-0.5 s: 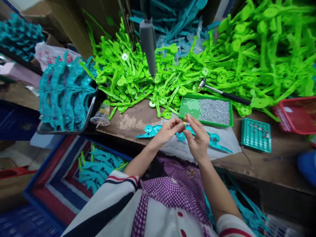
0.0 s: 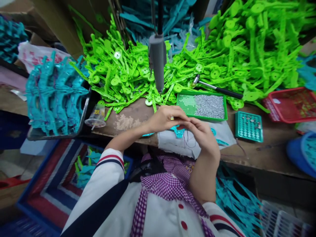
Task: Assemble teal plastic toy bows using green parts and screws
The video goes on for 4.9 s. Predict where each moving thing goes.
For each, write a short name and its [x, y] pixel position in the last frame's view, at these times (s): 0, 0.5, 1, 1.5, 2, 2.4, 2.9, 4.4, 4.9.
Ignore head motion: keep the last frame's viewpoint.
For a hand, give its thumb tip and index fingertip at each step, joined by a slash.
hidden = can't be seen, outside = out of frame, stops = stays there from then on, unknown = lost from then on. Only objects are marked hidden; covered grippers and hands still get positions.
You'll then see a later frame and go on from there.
thin purple string: [188, 138] [186, 126] [191, 126] [209, 132] [189, 133] [189, 132] [187, 132] [177, 133] [177, 129]
left hand: [187, 122]/[187, 122] [184, 120]/[180, 122] [172, 136]/[169, 133] [176, 126]/[179, 129] [176, 128]/[179, 130] [176, 129]/[179, 128] [177, 131]/[179, 123] [166, 131]/[165, 131] [151, 117]/[151, 119]
right hand: [184, 122]/[179, 124] [188, 126]/[186, 129] [193, 127]/[190, 126] [210, 132]/[206, 130] [189, 133]/[191, 136] [190, 133]/[190, 135] [186, 133]/[187, 134] [183, 138]/[179, 134] [209, 145]/[211, 140]

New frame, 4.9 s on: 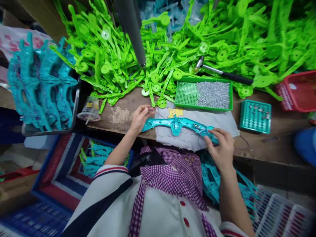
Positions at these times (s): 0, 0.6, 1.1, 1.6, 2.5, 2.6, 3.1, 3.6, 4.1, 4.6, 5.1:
teal plastic bow body: [176, 124] [175, 129] [180, 125] [179, 125] [182, 130] [182, 130] [184, 130] [184, 130] [180, 130] stops
green plastic bow limb: hidden hidden hidden hidden hidden hidden [149, 102] [141, 107] [137, 116] [140, 111] [142, 113]
left hand: [147, 110]/[148, 112] [129, 118]/[128, 119] [115, 110]/[116, 115] [124, 103]/[122, 105] [155, 97]/[160, 92] [155, 94]/[158, 93] [149, 107]/[150, 109] [138, 109]/[137, 113] [146, 134]/[146, 136] [152, 128]/[151, 129] [151, 131]/[150, 126]
right hand: [210, 140]/[212, 134] [214, 140]/[210, 138] [198, 123]/[196, 120] [216, 127]/[216, 115] [185, 135]/[185, 123] [183, 138]/[183, 127] [157, 122]/[157, 123] [143, 121]/[144, 121] [177, 123]/[182, 124] [174, 128]/[175, 128] [171, 128]/[172, 129]

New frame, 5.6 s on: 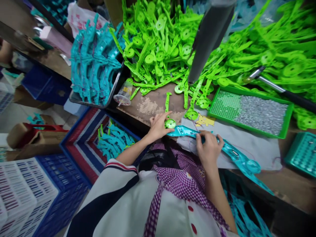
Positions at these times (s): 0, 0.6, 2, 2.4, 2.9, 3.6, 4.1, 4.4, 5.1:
teal plastic bow body: [205, 138] [207, 140] [203, 137] [203, 140] [206, 139] [211, 138] [227, 133] [219, 134] [215, 144]
green plastic bow limb: [167, 111] [168, 112] [168, 107] [167, 107] [170, 106] [176, 101] [173, 105] stops
green plastic bow limb: hidden hidden hidden hidden outside outside outside [278, 146] outside
thin purple string: [198, 132] [198, 130] hidden hidden hidden [217, 137] [230, 140] [241, 143] [269, 151]
left hand: [175, 129]/[172, 113] [173, 135]/[174, 122] [169, 126]/[172, 116] [166, 126]/[170, 116] [170, 119]/[171, 114] [181, 117]/[183, 112] [211, 126]/[217, 123] [246, 159]/[255, 148] [281, 160]/[275, 160]
right hand: [198, 134]/[198, 136] [196, 132]/[195, 133] [275, 118]/[261, 116] outside outside outside outside [279, 164]/[276, 162] outside

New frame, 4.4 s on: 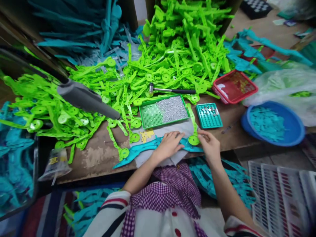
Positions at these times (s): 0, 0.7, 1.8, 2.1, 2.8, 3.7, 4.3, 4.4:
teal plastic bow body: [158, 143] [160, 154] [156, 145] [157, 147] [155, 146] [155, 146] [161, 147] [163, 148]
green plastic bow limb: [194, 124] [230, 137] [193, 129] [191, 126] [187, 139] stops
thin purple string: [174, 139] [185, 136] [166, 156] [166, 156] [159, 141] [152, 140] hidden hidden
left hand: [185, 146]/[185, 134] [193, 137]/[193, 139] [150, 153]/[151, 154] [149, 156]/[150, 157] [146, 144]/[147, 143] [144, 145]/[146, 142] [130, 149]/[131, 150] [124, 151]/[124, 152]
right hand: [198, 137]/[199, 134] [235, 149]/[238, 144] [195, 136]/[194, 133] [194, 133]/[192, 131] [178, 133]/[170, 121] [178, 143]/[174, 128] [160, 152]/[156, 142] [162, 152]/[158, 143]

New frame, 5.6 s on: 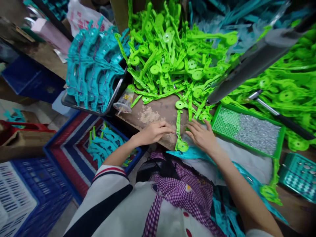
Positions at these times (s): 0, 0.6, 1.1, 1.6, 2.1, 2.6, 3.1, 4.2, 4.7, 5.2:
green plastic bow limb: [179, 130] [179, 130] [178, 131] [177, 133] [177, 132] [178, 132] [178, 121] [178, 132] stops
thin purple string: hidden [181, 135] [184, 126] [179, 119] [179, 118] [180, 119] [180, 123] [181, 133] stops
left hand: [169, 131]/[175, 132] [182, 139]/[178, 138] [180, 126]/[184, 120] [176, 118]/[182, 117] [177, 120]/[182, 118] [179, 122]/[181, 118] stops
right hand: [186, 130]/[184, 124] [182, 136]/[182, 141] [184, 126]/[182, 128] [179, 120]/[180, 122] [180, 121]/[181, 122] [182, 119]/[183, 122] [176, 129]/[176, 129] [181, 137]/[184, 136] [176, 135]/[185, 140] [178, 136]/[186, 137]

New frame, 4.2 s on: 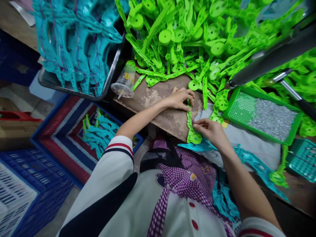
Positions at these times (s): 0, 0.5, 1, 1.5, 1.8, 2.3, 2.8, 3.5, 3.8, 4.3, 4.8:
thin purple string: [192, 121] [190, 123] [190, 124] [190, 124] [190, 119] [190, 129] [192, 132] [199, 137] [199, 137] [198, 137] [201, 136]
left hand: [190, 111]/[192, 107] [190, 111]/[192, 107] [190, 111]/[192, 107] [190, 111]/[192, 107] [191, 111]/[192, 107] [190, 111]/[192, 107] [190, 110]/[191, 107] [193, 136]/[196, 134] [188, 132]/[195, 134] stops
right hand: [193, 126]/[194, 125] [187, 123]/[195, 129] [186, 125]/[196, 126] [192, 125]/[194, 125] [190, 118]/[192, 121] [191, 135]/[189, 135] [197, 141]/[194, 138] [201, 138]/[200, 139] [201, 139]/[199, 137] [200, 140]/[198, 139] [204, 140]/[200, 138]

